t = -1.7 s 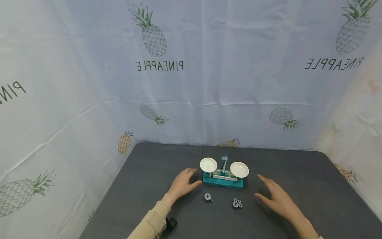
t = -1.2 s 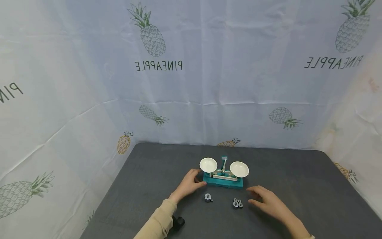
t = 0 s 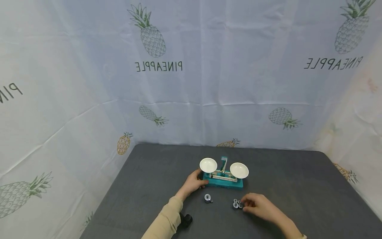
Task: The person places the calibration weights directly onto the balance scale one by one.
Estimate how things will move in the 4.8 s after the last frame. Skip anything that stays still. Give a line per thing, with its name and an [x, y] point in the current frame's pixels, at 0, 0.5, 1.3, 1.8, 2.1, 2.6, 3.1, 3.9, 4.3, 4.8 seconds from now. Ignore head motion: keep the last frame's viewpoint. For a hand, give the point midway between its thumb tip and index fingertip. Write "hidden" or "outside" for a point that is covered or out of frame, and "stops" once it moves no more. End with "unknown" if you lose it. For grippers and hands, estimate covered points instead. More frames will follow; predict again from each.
small silver calibration weight: [241, 206] [240, 206] [241, 207] [243, 204] [245, 198] [243, 181] [238, 167] [236, 167] stops
right hand: [242, 210] [241, 211] [241, 212] [243, 208] [244, 202] [245, 184] [238, 170] stops

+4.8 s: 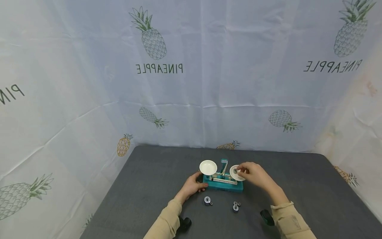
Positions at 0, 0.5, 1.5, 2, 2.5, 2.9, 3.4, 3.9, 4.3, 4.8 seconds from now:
tiny silver calibration weight: [239, 204] [239, 204] [239, 204] [239, 204] [239, 204] [239, 203] [241, 200] [244, 190] [243, 178] [240, 170]
right hand: [239, 174] [241, 180] [240, 201] [240, 208] [239, 208] [239, 208] [242, 204] [245, 193] [244, 182] [241, 173]

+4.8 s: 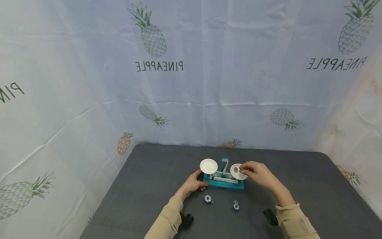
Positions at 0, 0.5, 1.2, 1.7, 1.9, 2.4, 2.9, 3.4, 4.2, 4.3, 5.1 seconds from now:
right hand: [242, 173] [241, 172] [240, 171] [241, 171] [242, 172] [241, 179] [239, 193] [238, 206] [236, 211] [236, 212] [238, 214]

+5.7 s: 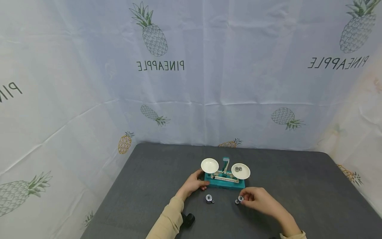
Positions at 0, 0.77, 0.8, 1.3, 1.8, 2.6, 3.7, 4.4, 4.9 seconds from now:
medium silver calibration weight: [241, 199] [243, 173] [243, 172] [241, 171] stops
right hand: [241, 203] [244, 176] [244, 175] [241, 174] [240, 174] [243, 175] [237, 199] [237, 205] [237, 206]

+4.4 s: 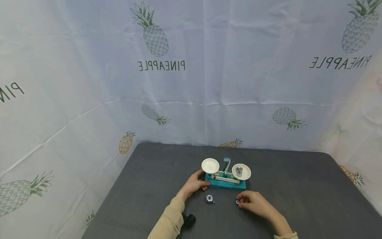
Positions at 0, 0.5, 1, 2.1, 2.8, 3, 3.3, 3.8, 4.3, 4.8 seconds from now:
small silver calibration weight: [238, 202] [237, 202] [238, 201] [245, 176] [245, 171] stops
right hand: [237, 206] [238, 207] [238, 205] [247, 178] [245, 175] stops

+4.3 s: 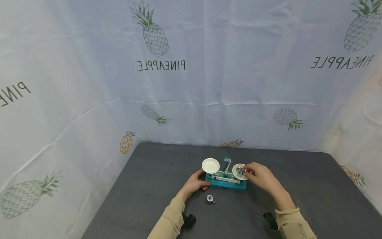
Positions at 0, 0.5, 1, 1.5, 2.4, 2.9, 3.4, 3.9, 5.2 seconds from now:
left hand: [210, 178] [210, 178] [210, 179] [210, 178] [210, 178] [207, 179] [208, 184] [212, 192] [211, 203]
right hand: [244, 175] [245, 172] [246, 169] [250, 169] [249, 175] [247, 178] [247, 180] stops

